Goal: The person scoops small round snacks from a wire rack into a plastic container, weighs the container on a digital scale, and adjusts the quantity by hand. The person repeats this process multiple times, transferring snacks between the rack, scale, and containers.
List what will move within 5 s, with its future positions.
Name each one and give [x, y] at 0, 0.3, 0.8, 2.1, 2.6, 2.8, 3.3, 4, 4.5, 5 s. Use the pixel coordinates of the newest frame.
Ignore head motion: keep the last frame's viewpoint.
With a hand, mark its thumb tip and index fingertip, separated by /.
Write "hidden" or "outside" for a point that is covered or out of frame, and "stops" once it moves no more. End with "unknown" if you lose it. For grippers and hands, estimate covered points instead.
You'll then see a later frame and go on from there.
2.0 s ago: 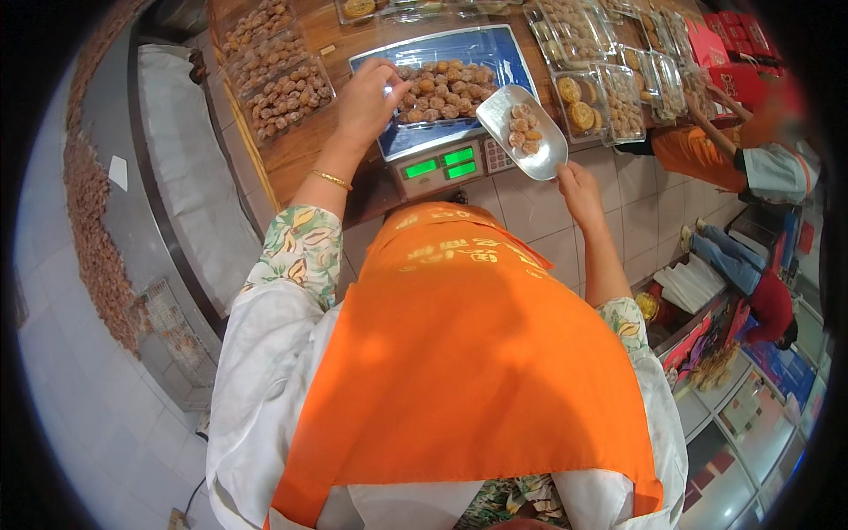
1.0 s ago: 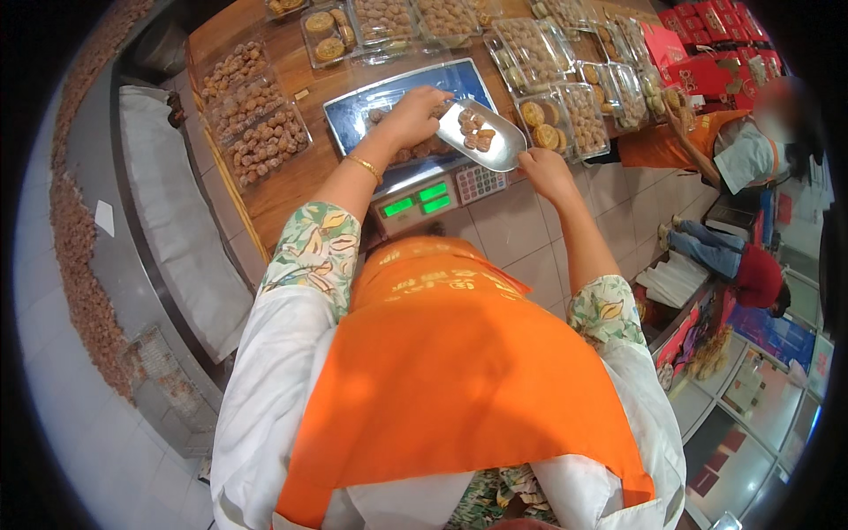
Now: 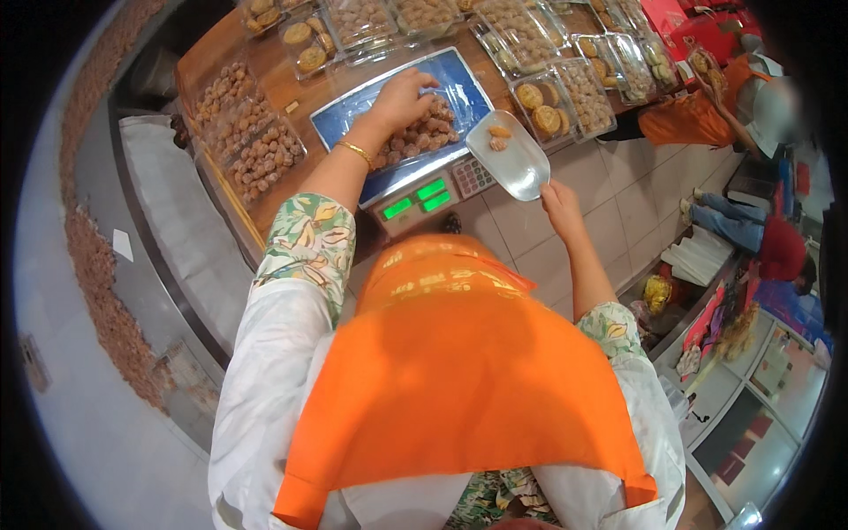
metal scoop: [509, 155] [529, 180] [562, 222] [562, 183] [510, 180] [486, 180] [482, 181] [521, 182] [524, 196] [514, 184]
small bunch of round brown snacks: [500, 136] [538, 183] [572, 238] [575, 195] [532, 186] [502, 185] [501, 188] [535, 196] [538, 212] [529, 197]
left hand: [430, 97]/[436, 86] [471, 70]/[474, 65] [475, 71]/[465, 67] [489, 214]/[484, 207] [452, 218]/[439, 209] [473, 210]/[465, 195] [341, 149]/[329, 144] [277, 152]/[278, 160] [324, 71]/[322, 75] [315, 85]/[310, 83]
right hand: [542, 185]/[541, 199] [559, 215]/[556, 228] [580, 256]/[573, 264] [591, 208]/[589, 222] [554, 193]/[556, 203] [526, 189]/[528, 195] [527, 192]/[529, 202] [556, 211]/[552, 224] [558, 230]/[555, 245] [551, 213]/[548, 227]

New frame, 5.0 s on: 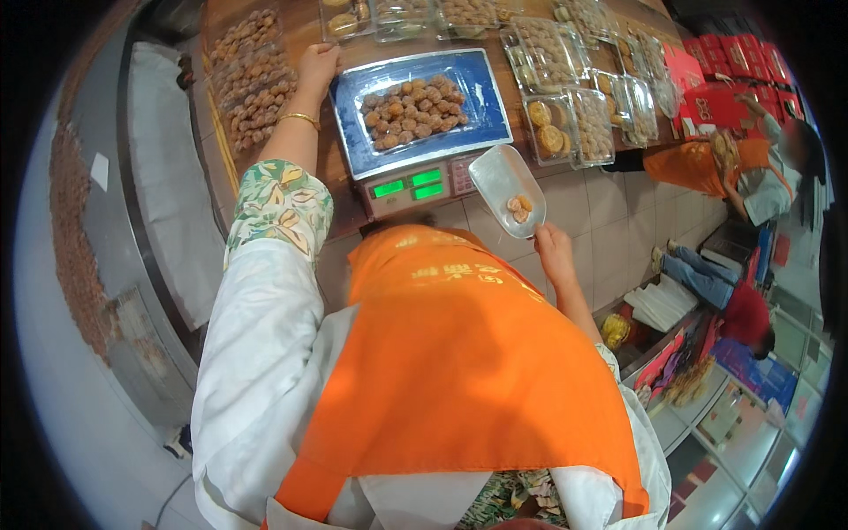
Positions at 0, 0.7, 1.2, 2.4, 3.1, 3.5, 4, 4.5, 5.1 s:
metal scoop: [507, 191] [508, 181] [489, 181] [496, 191] [496, 188] [500, 190] [489, 181] [483, 174] [501, 183]
small bunch of round brown snacks: [519, 207] [520, 195] [500, 191] [514, 205] [513, 201] [517, 204] [508, 194] [501, 183] [517, 194]
left hand: [339, 49]/[335, 47] [288, 241]/[294, 244] [463, 193]/[464, 183] [327, 137]/[320, 142] [321, 134]/[314, 139] [360, 118]/[350, 111] [401, 122]/[391, 107] [454, 133]/[438, 118] [333, 43]/[326, 60]
right hand: [538, 226]/[531, 239] [541, 210]/[535, 223] [525, 204]/[522, 210] [531, 219]/[527, 227] [533, 212]/[530, 224] [535, 217]/[531, 226] [527, 208]/[523, 217] [521, 198]/[519, 208] [534, 212]/[528, 220]

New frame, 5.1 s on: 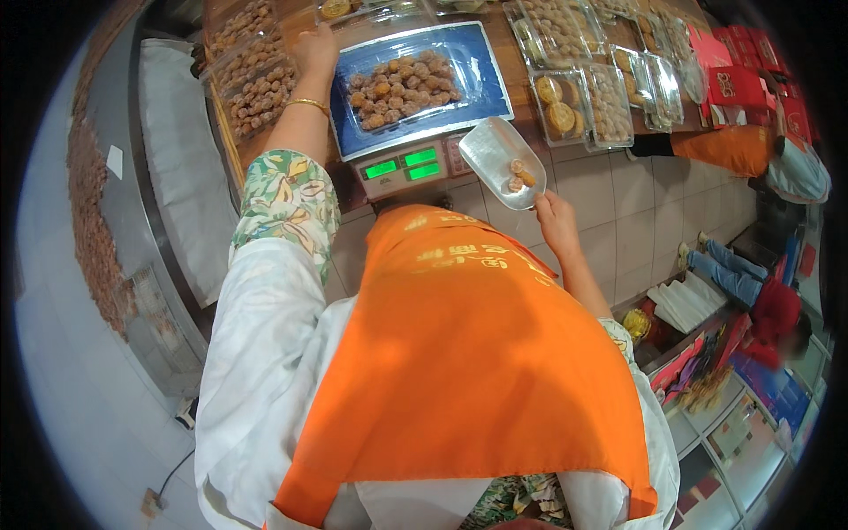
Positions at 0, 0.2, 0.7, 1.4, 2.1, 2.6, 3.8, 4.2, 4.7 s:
metal scoop: [504, 163] [505, 164] [516, 165] [521, 164] [518, 166] [526, 167] [509, 91] stops
clear plastic box of round snacks: [403, 89] [403, 89] [403, 89] [403, 89] [403, 89] [408, 86] [414, 87] [413, 93] [322, 137]
small bunch of round brown snacks: [521, 175] [522, 176] [532, 177] [536, 178] [532, 179] [538, 180] [516, 102] stops
left hand: [324, 26]/[321, 43] [317, 29]/[331, 45] [308, 28]/[340, 30] [226, 76]/[240, 78] [326, 26]/[335, 40] [374, 50]/[357, 44] [374, 91]/[360, 98] [391, 104]/[372, 92] [300, 160]/[295, 142]
right hand: [539, 195]/[533, 204] [539, 197]/[534, 207] [547, 199]/[540, 211] [551, 199]/[544, 212] [549, 200]/[543, 212] [554, 203]/[546, 214] [539, 113]/[541, 123] [540, 115]/[542, 127] [538, 121]/[532, 135]

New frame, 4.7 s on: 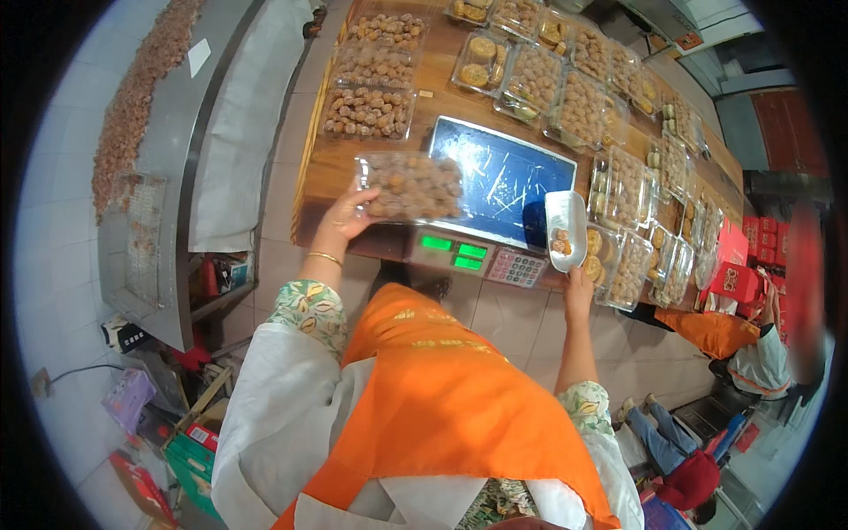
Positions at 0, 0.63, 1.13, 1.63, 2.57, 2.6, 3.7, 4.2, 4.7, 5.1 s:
metal scoop: [566, 231] [560, 229] [533, 231] [517, 248] [279, 272] [276, 270] [156, 224] [145, 194] [152, 184] [184, 127]
clear plastic box of round snacks: [408, 187] [357, 173] [355, 165] [353, 165] [353, 165] [353, 165] hidden hidden hidden hidden
small bunch of round brown snacks: [562, 242] [551, 240] [524, 244] [506, 266] [277, 291] [272, 289] [156, 226] [149, 235] stops
left hand: [375, 192]/[375, 171] [326, 174]/[330, 164] [323, 153]/[315, 156] [282, 152]/[271, 147] [200, 290]/[202, 280] [198, 290]/[200, 281] [147, 308]/[151, 302] [146, 318]/[149, 315] [156, 320]/[155, 327] [157, 311]/[158, 321]
right hand: [574, 265]/[564, 273] [568, 269]/[557, 276] [540, 272]/[526, 282] [520, 293]/[505, 302] [305, 304]/[311, 314] [299, 302]/[306, 312] [161, 218]/[173, 211] [147, 185]/[156, 176] [162, 173]/[175, 178] [195, 130]/[203, 138]

